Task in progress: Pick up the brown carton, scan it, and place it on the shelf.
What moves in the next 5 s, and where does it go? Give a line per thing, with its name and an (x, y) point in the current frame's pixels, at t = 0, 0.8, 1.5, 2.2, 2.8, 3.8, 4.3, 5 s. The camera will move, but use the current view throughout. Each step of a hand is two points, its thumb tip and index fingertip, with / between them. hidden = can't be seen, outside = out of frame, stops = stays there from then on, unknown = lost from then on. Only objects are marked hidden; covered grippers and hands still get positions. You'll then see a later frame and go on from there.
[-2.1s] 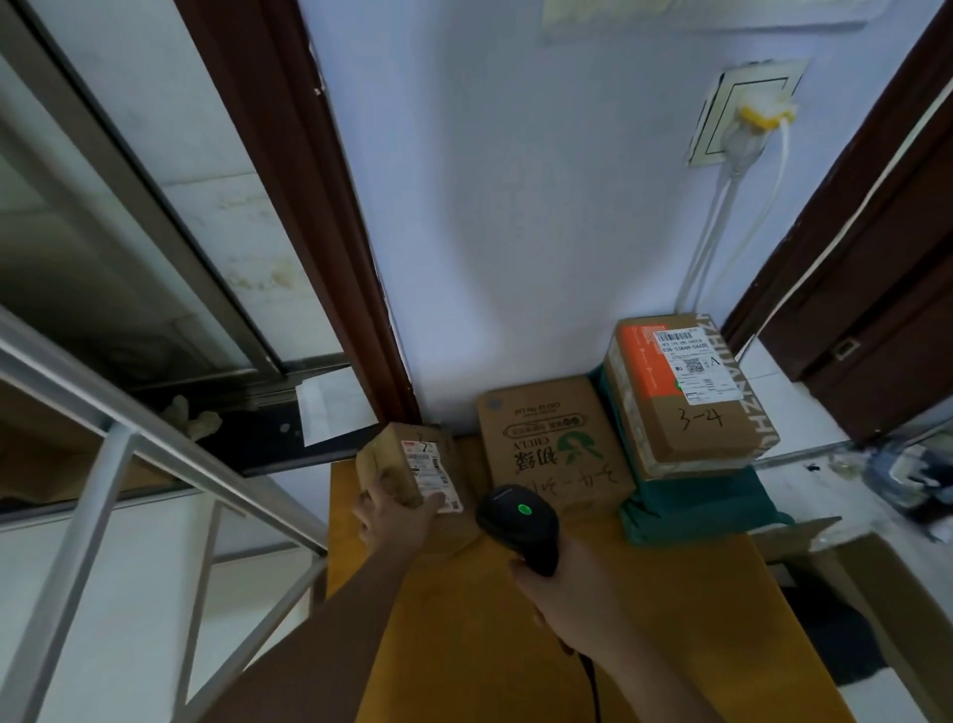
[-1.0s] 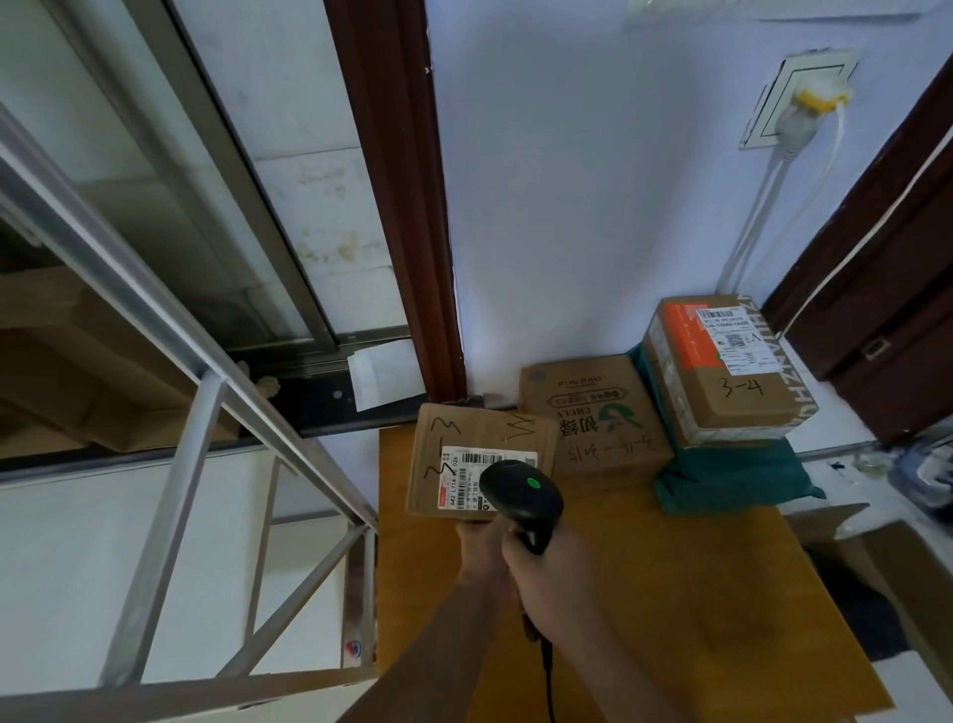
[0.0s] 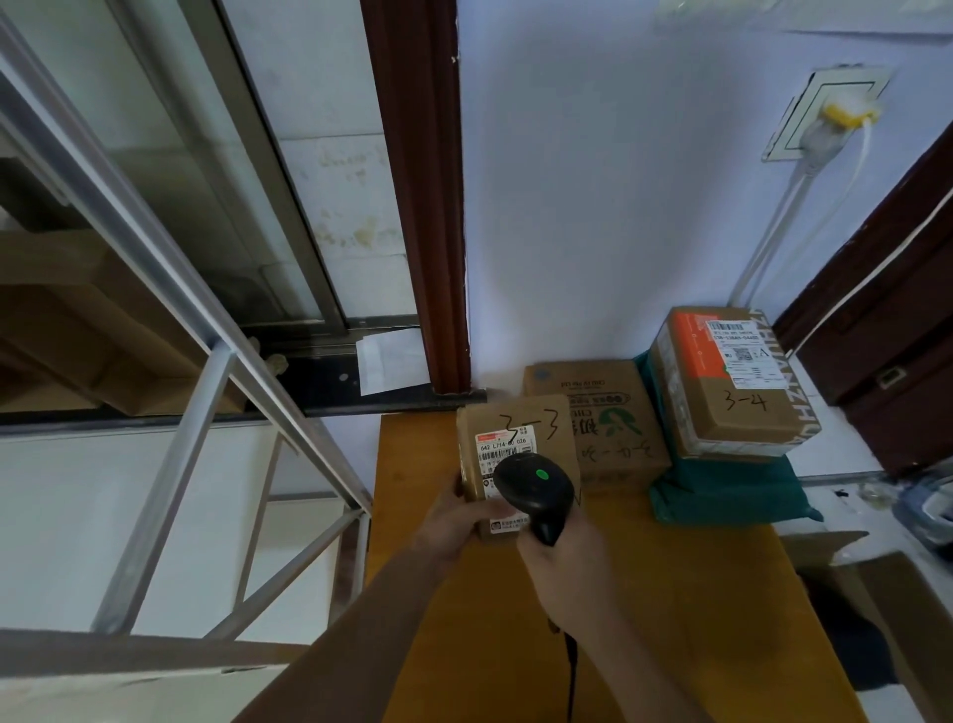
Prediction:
black handheld barcode scanner: (536, 489) (509, 517) (425, 622) outside outside outside outside outside
small brown carton marked 3-3: (515, 455) (475, 474) (362, 601) outside outside outside outside outside
left hand: (517, 520)/(497, 471) (485, 533)/(466, 478) (400, 621)/(396, 575) outside outside outside outside outside
right hand: (521, 534)/(525, 533) (482, 555)/(489, 549) (399, 678)/(407, 694) outside outside outside outside outside

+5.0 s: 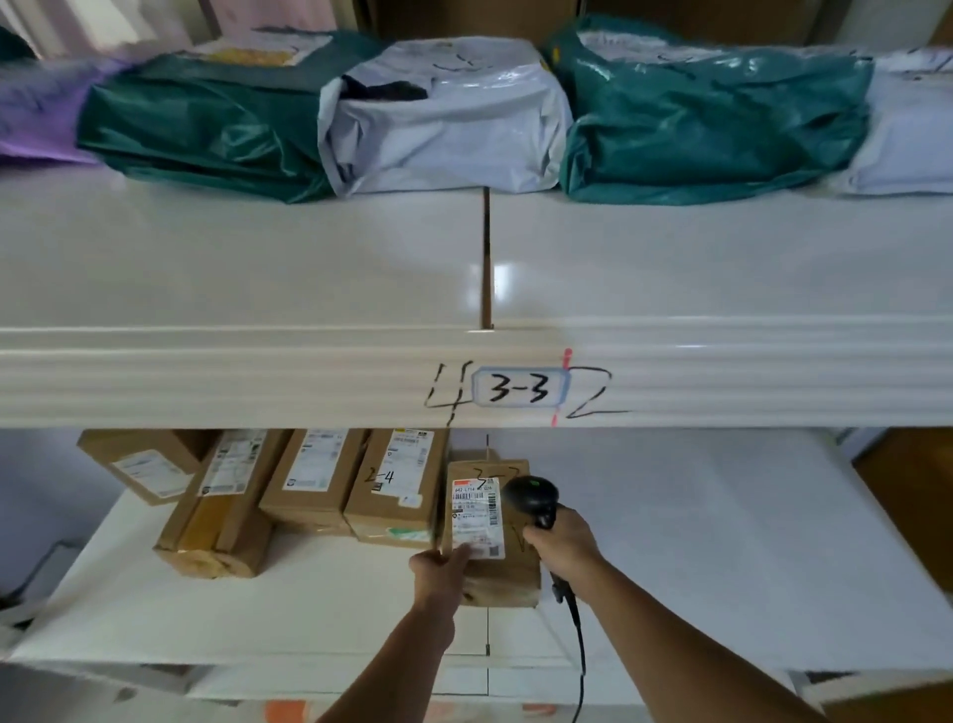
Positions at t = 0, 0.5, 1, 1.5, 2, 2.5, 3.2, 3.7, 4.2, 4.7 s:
black handheld barcode scanner: (533, 499) (513, 472) (507, 450) (555, 482) outside hidden hidden outside outside outside
small brown carton marked 3-3: (490, 526) (478, 493) (471, 464) (456, 466) (493, 529) hidden hidden hidden hidden hidden
left hand: (475, 551)/(453, 560) (471, 513)/(476, 540) (452, 468)/(467, 496) (505, 482)/(497, 480) outside unknown
right hand: (531, 534)/(532, 534) (506, 501)/(508, 500) (506, 483)/(505, 480) (550, 523)/(553, 530) outside unknown

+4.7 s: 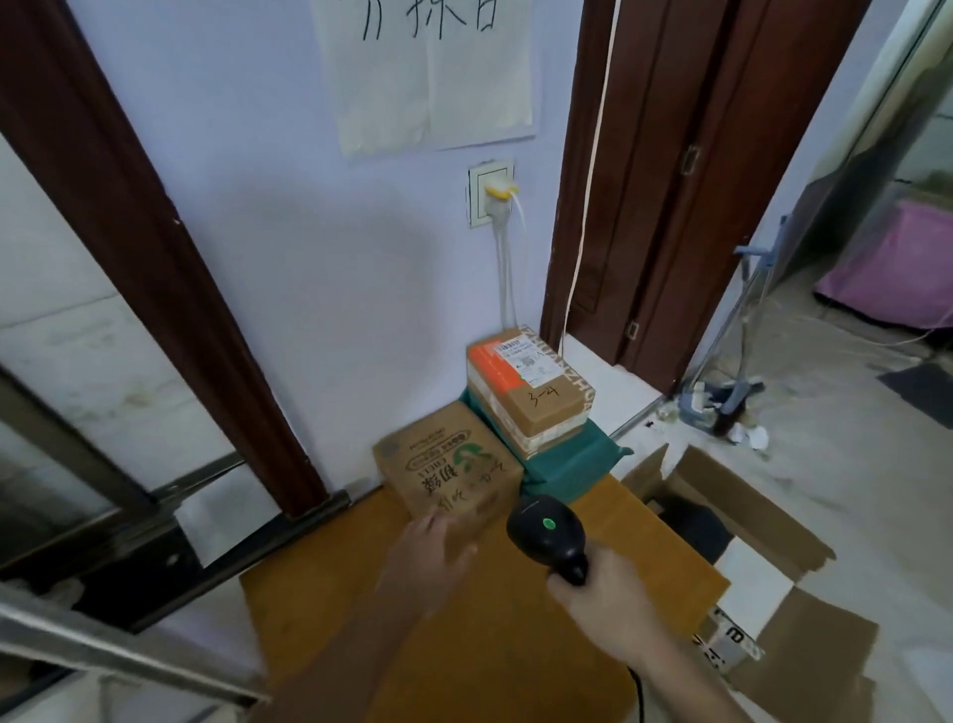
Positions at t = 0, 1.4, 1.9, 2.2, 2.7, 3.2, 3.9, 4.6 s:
black handheld barcode scanner: (549, 535) (529, 465) (531, 462) (542, 480) (540, 481) (535, 484) (546, 512) (526, 500)
brown carton with green leaf logo: (448, 470) (450, 508) (482, 540) (490, 551) (481, 556) (458, 526) (459, 536) (459, 542)
left hand: (473, 538)/(456, 512) (453, 523)/(419, 547) unknown
right hand: (548, 578)/(570, 584) (526, 500)/(518, 470) (530, 492)/(533, 424) (541, 507)/(546, 446) (540, 509)/(540, 454) (532, 522)/(529, 503) (548, 552)/(550, 546) (526, 534)/(530, 525)

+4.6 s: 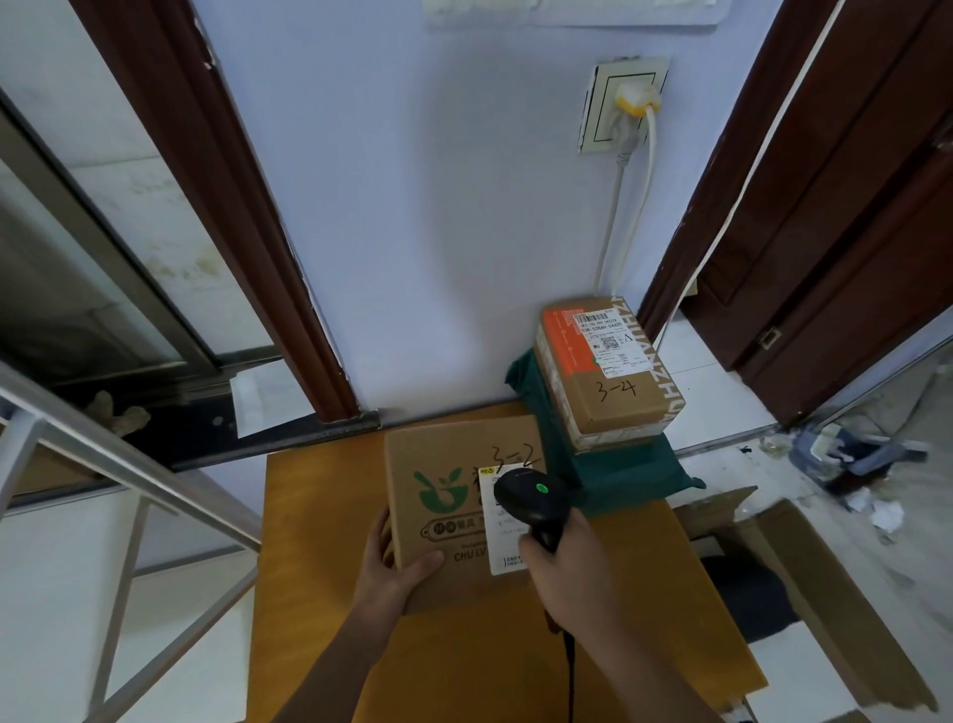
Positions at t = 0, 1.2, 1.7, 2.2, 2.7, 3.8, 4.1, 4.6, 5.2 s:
black handheld barcode scanner: (536, 504) (514, 544) (453, 628) outside outside outside outside outside outside
brown carton with green leaf logo: (466, 507) (426, 527) (373, 588) outside outside hidden outside outside outside
left hand: (449, 563)/(394, 508) (404, 590)/(351, 518) (339, 673)/(294, 577) outside outside unknown
right hand: (522, 541)/(530, 534) (493, 588)/(498, 578) (427, 693)/(437, 685) outside outside outside outside outside outside

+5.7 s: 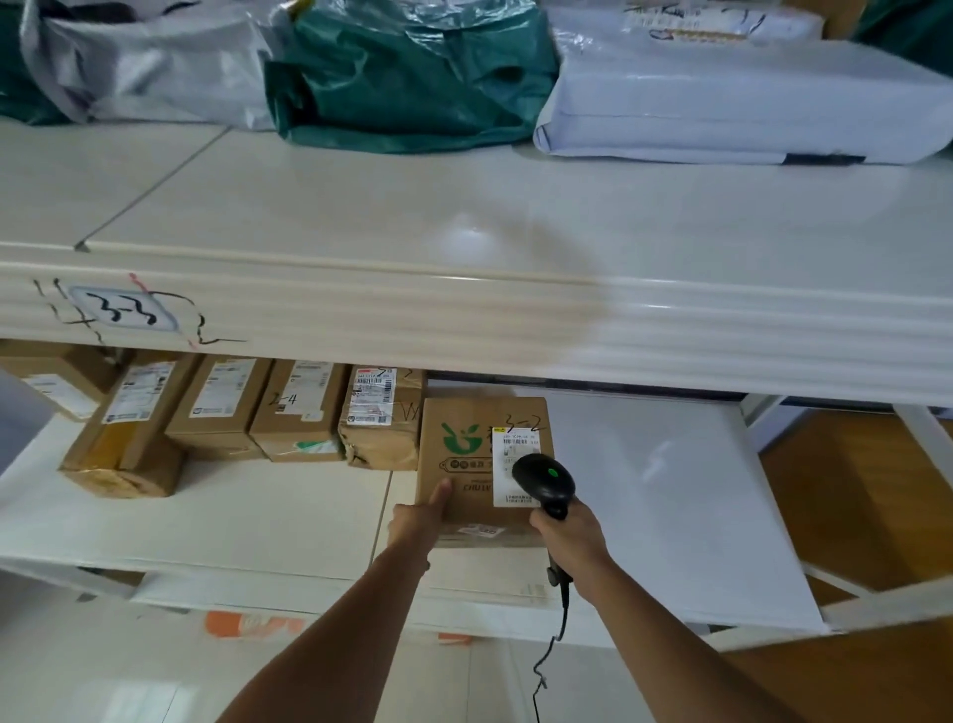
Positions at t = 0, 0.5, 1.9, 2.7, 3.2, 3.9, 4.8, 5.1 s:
black handheld barcode scanner: (546, 483) (525, 447) hidden hidden outside outside outside outside
brown carton with green leaf logo: (484, 468) (474, 433) hidden hidden hidden hidden hidden hidden
left hand: (447, 479)/(419, 514) (438, 431)/(430, 460) outside outside outside outside outside outside
right hand: (537, 516)/(539, 514) (517, 477)/(517, 470) unknown

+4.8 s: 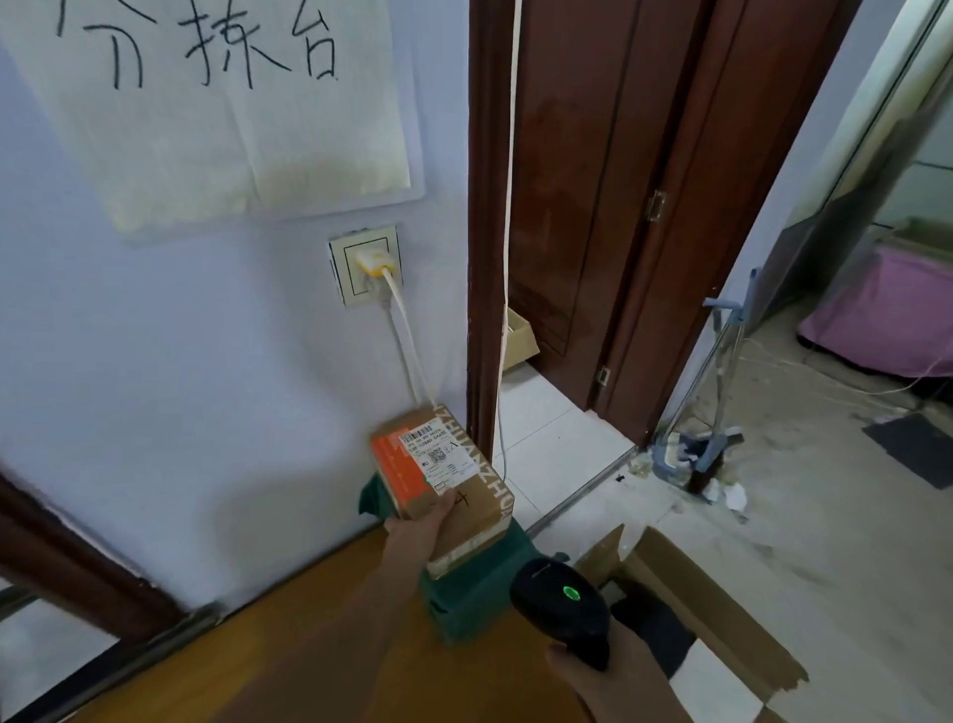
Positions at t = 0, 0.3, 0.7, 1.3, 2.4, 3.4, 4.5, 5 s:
black handheld barcode scanner: (564, 605) (557, 582) (555, 583) (498, 598) outside hidden hidden hidden
brown and orange carton marked 3-4: (442, 483) (439, 487) (452, 499) (438, 572) (305, 704) hidden hidden hidden
left hand: (458, 487)/(402, 513) (455, 510)/(402, 513) (476, 550)/(414, 529) (432, 666)/(378, 594) outside unknown
right hand: (534, 658)/(543, 610) (532, 634)/(539, 609) (531, 638)/(543, 628) (478, 655)/(490, 634) outside unknown

